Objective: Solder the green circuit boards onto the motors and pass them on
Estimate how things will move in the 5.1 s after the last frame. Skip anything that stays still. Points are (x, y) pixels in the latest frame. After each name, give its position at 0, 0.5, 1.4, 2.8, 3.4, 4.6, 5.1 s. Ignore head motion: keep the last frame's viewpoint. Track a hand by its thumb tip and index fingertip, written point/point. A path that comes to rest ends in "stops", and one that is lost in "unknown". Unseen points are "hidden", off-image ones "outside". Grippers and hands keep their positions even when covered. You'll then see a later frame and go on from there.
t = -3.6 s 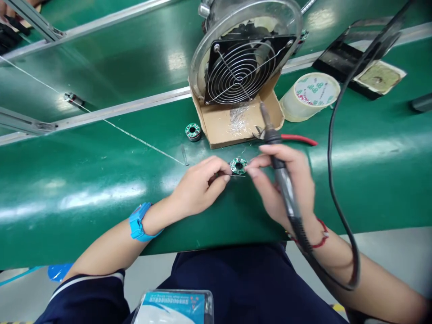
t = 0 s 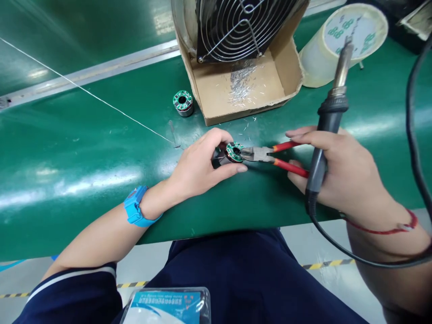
soldering iron: (325, 140) (334, 127) (340, 118) (325, 158) (317, 156) (251, 153) (261, 164)
red-handled cutters: (273, 157) (289, 126) (288, 113) stops
motor with green circuit board: (232, 153) (236, 144) (100, 20) (18, 3) stops
motor with green circuit board: hidden (168, 3) (168, 3) (284, 162) (287, 166) (251, 138) (258, 127)
solder wire: (88, 92) (88, 92) (88, 92) (88, 92) (88, 92) (67, 63) (89, 47)
left hand: (242, 167)/(231, 149) (237, 160)/(229, 140) (116, 26)/(94, 11) (256, 181)/(254, 153) (252, 186)/(258, 157) (212, 155)/(209, 131) (228, 154)/(229, 151)
right hand: (288, 165)/(286, 142) (289, 142)/(304, 117) (326, 98)/(328, 71) (276, 147)/(290, 108) (265, 155)/(265, 114) (236, 157)/(226, 129) (239, 159)/(233, 142)

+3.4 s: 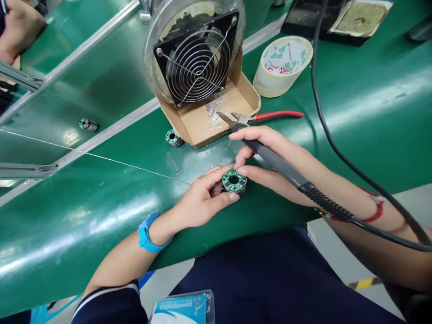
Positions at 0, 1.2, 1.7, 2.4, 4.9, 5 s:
soldering iron: (277, 162) (234, 167) (237, 177) (285, 164) hidden hidden
motor with green circuit board: (234, 182) (214, 164) (201, 165) (211, 163) stops
solder wire: (95, 156) (95, 145) (105, 137) (106, 151) (113, 146) (113, 146)
left hand: (240, 195)/(242, 168) (203, 176)/(196, 157) (214, 173)/(212, 171) (217, 169)/(213, 160) (218, 168)/(222, 147) (223, 169)/(224, 149)
right hand: (240, 169)/(229, 139) (224, 172)/(209, 153) (222, 175)/(210, 165) (260, 167)/(257, 144) unknown

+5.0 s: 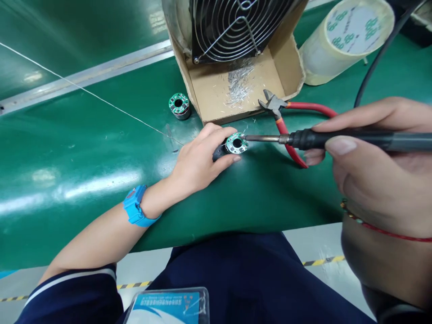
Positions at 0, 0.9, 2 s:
soldering iron: hidden outside (305, 157)
red-handled cutters: (287, 115) (287, 115) (272, 161)
motor with green circuit board: (235, 144) (233, 144) (228, 152)
left hand: (232, 157)/(240, 134) (232, 155)/(235, 129) (235, 160)/(226, 143)

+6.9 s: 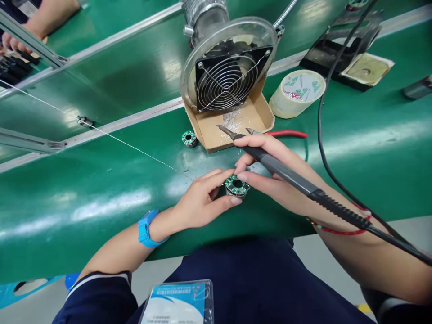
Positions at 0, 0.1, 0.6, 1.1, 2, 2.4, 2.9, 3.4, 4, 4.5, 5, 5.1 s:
soldering iron: (280, 168) (277, 170) (275, 177) (275, 179) (276, 188) (277, 190) (259, 185) (272, 184) (302, 194) (299, 182) (342, 137) (318, 139)
motor with green circuit board: (237, 185) (237, 187) (236, 188) (235, 190) (238, 192) (229, 182) (229, 175) (231, 171) stops
solder wire: (98, 130) (98, 130) (98, 130) (98, 130) (98, 130) (98, 130) (98, 130) (92, 118) (129, 115) (119, 136) (121, 131) (121, 131)
left hand: (244, 202)/(245, 175) (245, 203)/(245, 178) (244, 204)/(247, 178) (242, 206)/(248, 179) (244, 210)/(250, 183) (239, 196)/(231, 176) (223, 181)/(226, 170) (213, 171)/(219, 172) (213, 174)/(219, 179) (227, 179)/(232, 164) (235, 182)/(229, 162) (235, 182)/(233, 164)
right hand: (240, 173)/(234, 144) (239, 172)/(231, 147) (241, 176)/(234, 155) (241, 174)/(231, 155) (243, 183)/(235, 160) (243, 182)/(244, 159) (229, 180)/(228, 160) (248, 176)/(237, 159) (275, 188)/(270, 179) (276, 176)/(271, 171) (300, 138)/(316, 111) (296, 138)/(305, 114)

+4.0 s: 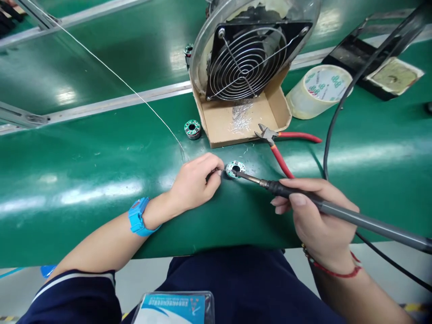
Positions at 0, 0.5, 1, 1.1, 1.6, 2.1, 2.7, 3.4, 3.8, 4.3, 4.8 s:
soldering iron: (317, 203) (317, 190) (372, 143) (339, 144) (315, 144) (303, 169) (299, 176) (338, 138) (329, 132) (326, 135) (321, 139)
red-handled cutters: (280, 144) (280, 144) (280, 144) (280, 144) (279, 142) (265, 183) (262, 182) (279, 147) stops
motor with green circuit board: (235, 169) (234, 169) (235, 169) (236, 170) (247, 190) (228, 179) (225, 175) (100, 26) outside stops
motor with green circuit board: (189, 54) (189, 54) (189, 54) (189, 54) (189, 54) (189, 54) (189, 54) (189, 54) (34, 21) (78, 65) (114, 100)
motor with green circuit board: hidden hidden hidden hidden hidden hidden (173, 58) (173, 58) (173, 58) (144, 64) (163, 111)
solder wire: (121, 80) (106, 107) (108, 101) stops
left hand: (215, 171)/(221, 176) (229, 178)/(237, 161) (236, 182)/(233, 160) (237, 182)/(237, 162) (243, 200)/(260, 181) (247, 192)/(230, 173) (237, 180)/(224, 169) (155, 73)/(144, 68) (107, 70)/(98, 68) (154, 76)/(144, 72) (167, 116)/(165, 104)
right hand: (284, 193)/(280, 182) (289, 180)/(283, 174) (321, 139)/(343, 110) (314, 140)/(328, 113) (271, 168)/(291, 135) (279, 189)/(274, 170) (276, 184)/(277, 172) (306, 123)/(301, 111) (306, 127)/(305, 107) (303, 129)/(302, 108) (300, 127)/(310, 100)

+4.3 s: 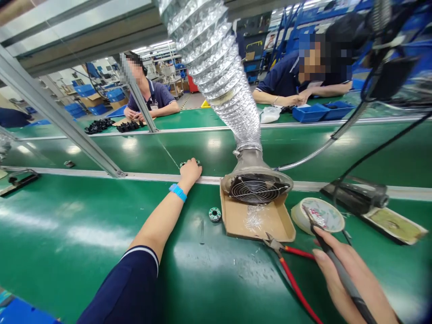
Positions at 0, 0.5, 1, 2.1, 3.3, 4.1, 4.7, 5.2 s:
soldering iron: (337, 265) (333, 268) (361, 296) (292, 314) outside (309, 318) (303, 309) (345, 277)
motor with green circuit board: (175, 175) (182, 192) (189, 210) (250, 304) (242, 268) stops
motor with green circuit board: (198, 163) (201, 193) (204, 198) stops
solder wire: (165, 150) (165, 150) (165, 150) (165, 150) (180, 174) (184, 183) (177, 189) (177, 189)
left hand: (200, 166)/(195, 163) (202, 195)/(202, 186) (197, 216)/(198, 202) outside/(260, 293) (224, 262)/(236, 258) (229, 267)/(240, 261) (239, 276)/(251, 263) (243, 281)/(249, 257)
right hand: (312, 249)/(310, 228) (309, 246)/(314, 224) (323, 266)/(330, 243) (253, 286)/(249, 258) (298, 321)/(289, 303) (296, 306)/(287, 291) (291, 298)/(285, 286) (320, 263)/(320, 238)

